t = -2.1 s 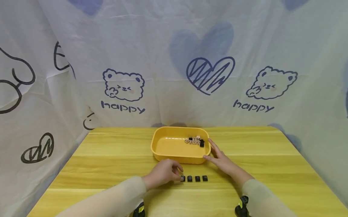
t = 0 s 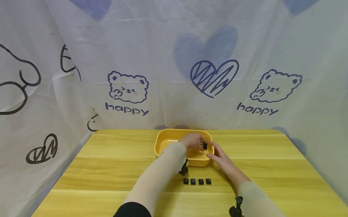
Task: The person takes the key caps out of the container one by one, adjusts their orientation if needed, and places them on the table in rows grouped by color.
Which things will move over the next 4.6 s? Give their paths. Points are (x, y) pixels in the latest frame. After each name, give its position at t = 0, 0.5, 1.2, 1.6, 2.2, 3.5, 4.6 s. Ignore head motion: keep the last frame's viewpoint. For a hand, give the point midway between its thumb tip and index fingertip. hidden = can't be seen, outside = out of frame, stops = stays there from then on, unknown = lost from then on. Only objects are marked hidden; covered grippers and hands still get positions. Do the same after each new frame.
black keycap: (205, 148) (204, 149) (198, 146) (193, 144) (188, 154) (180, 180) (179, 180)
left hand: (202, 145) (202, 149) (196, 148) (195, 144) (189, 152) (179, 177) (177, 177)

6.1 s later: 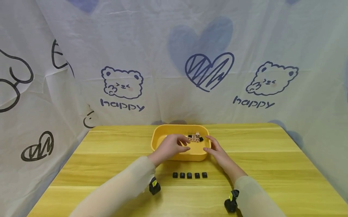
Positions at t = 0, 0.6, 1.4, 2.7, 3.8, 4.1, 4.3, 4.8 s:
black keycap: (201, 139) (201, 139) (201, 140) (199, 145) (178, 146) (174, 150) (171, 156) (168, 173)
left hand: (188, 145) (197, 136) (202, 139) (198, 144) (178, 146) (174, 150) (171, 155) (167, 170)

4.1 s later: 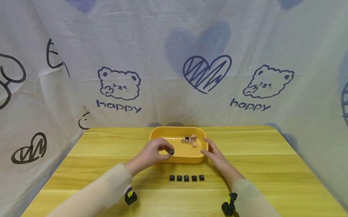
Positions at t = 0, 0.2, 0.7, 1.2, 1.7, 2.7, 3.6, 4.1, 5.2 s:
black keycap: (171, 152) (168, 158) (165, 175) stops
left hand: (171, 152) (168, 157) (164, 173) (163, 174) (163, 174) (176, 146) (189, 131) (187, 135) (187, 141)

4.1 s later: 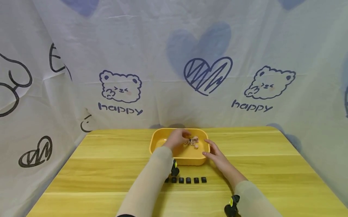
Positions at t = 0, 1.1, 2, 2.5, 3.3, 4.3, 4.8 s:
black keycap: (189, 140) (187, 143) (187, 142) (178, 154) (158, 172) (156, 178) (158, 178)
left hand: (188, 136) (189, 143) (187, 142) (179, 152) (159, 169) (158, 175) (159, 175)

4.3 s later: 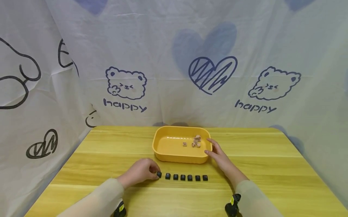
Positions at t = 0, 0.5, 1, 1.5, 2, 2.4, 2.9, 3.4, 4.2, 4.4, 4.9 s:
pale pink keycap: (184, 144) (184, 144) (184, 144) (184, 144) (184, 144) (184, 144) (185, 144) (185, 144) (189, 144) (191, 143) (196, 148)
left hand: (160, 171) (162, 172) (165, 163) (181, 148) (187, 140) (187, 143) (186, 145) (186, 146) (189, 143) (190, 141) (195, 147)

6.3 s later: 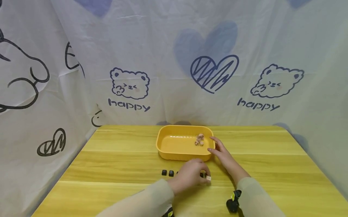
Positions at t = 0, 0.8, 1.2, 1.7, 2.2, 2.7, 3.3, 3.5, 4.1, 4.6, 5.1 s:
left hand: (207, 176) (208, 178) (207, 178) (208, 179) (209, 177) (208, 162) (201, 141) (199, 142) (198, 146) stops

